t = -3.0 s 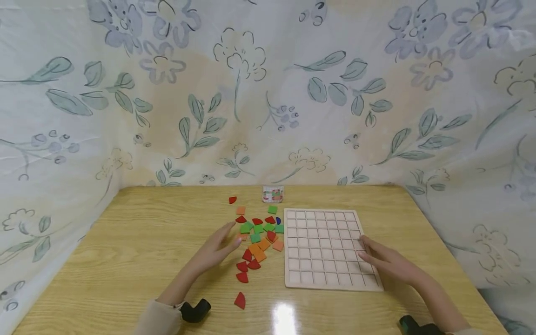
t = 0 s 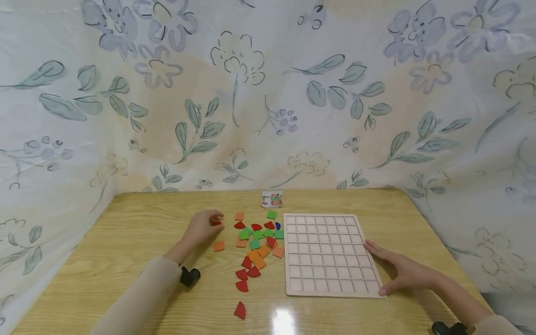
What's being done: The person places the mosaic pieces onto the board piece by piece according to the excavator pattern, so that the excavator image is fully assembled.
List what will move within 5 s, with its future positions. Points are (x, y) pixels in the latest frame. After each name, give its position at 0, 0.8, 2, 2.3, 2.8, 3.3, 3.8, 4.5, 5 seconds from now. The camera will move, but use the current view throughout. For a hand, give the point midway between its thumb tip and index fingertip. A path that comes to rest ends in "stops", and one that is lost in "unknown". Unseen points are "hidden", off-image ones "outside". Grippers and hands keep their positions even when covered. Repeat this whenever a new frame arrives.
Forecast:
red quarter-circle tile: (216, 222) (218, 223) (279, 225) (286, 228) (288, 230) (290, 230) stops
left hand: (226, 223) (226, 222) (287, 226) (294, 230) (296, 230) (297, 230) (274, 220) (251, 234) (250, 237)
right hand: (376, 267) (375, 267) (370, 258) stops

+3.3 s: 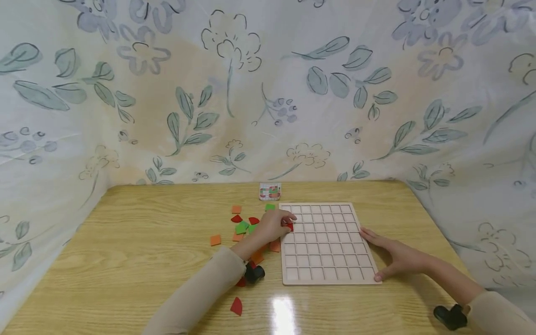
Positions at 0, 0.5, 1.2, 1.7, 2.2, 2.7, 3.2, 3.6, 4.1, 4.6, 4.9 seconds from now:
green square tile: (241, 227) (241, 227) (241, 227) (242, 231) (241, 231) (262, 235) (288, 240) stops
left hand: (295, 225) (272, 215) (248, 229) (247, 233) (245, 231) (267, 237) (292, 242) (295, 241) stops

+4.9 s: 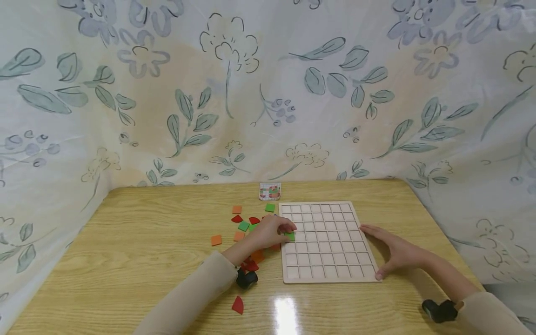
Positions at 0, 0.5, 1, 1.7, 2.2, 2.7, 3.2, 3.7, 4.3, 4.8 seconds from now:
orange square tile: (216, 240) (216, 240) (216, 240) (216, 240) (216, 240) (216, 240) (216, 242) (216, 241) (235, 239) (280, 241)
left hand: (295, 237) (295, 236) (252, 226) (209, 235) (211, 236) (214, 240) (218, 241) (221, 240) (240, 240) (286, 245)

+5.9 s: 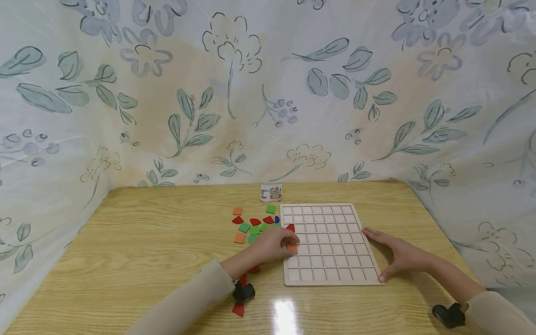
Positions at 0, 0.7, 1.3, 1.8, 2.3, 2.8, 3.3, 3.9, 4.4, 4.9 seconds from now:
red quarter-circle tile: (238, 220) (238, 220) (238, 220) (237, 220) (236, 222) (237, 220) (234, 221) (234, 222) (231, 221) (253, 227)
left hand: (299, 250) (287, 242) (245, 224) (243, 220) (239, 221) (244, 220) (240, 223) (240, 224) (238, 222) (261, 231)

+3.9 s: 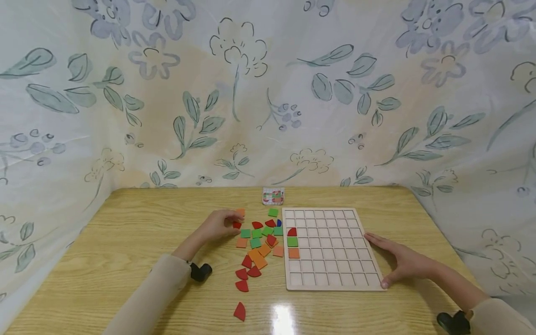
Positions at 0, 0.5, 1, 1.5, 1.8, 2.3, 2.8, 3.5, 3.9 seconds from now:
red quarter-circle tile: (236, 224) (233, 223) (255, 230) (283, 249) (291, 259) (294, 264) stops
left hand: (243, 227) (241, 225) (264, 234) (293, 251) (302, 264) (304, 267) (302, 264) (300, 262) (262, 252)

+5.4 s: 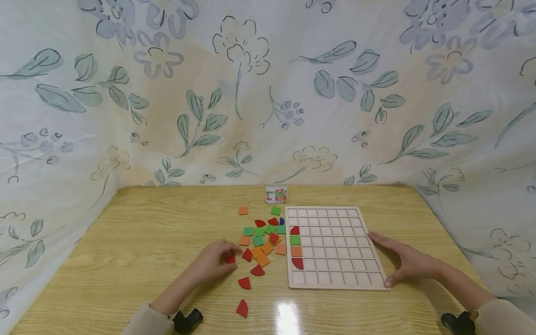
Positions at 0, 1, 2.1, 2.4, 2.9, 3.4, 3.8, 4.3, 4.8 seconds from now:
red quarter-circle tile: (230, 259) (231, 258) (292, 259) (307, 260) stops
left hand: (241, 262) (238, 260) (298, 262) (315, 264) (317, 264) (317, 264) (316, 263) (314, 263) (280, 248)

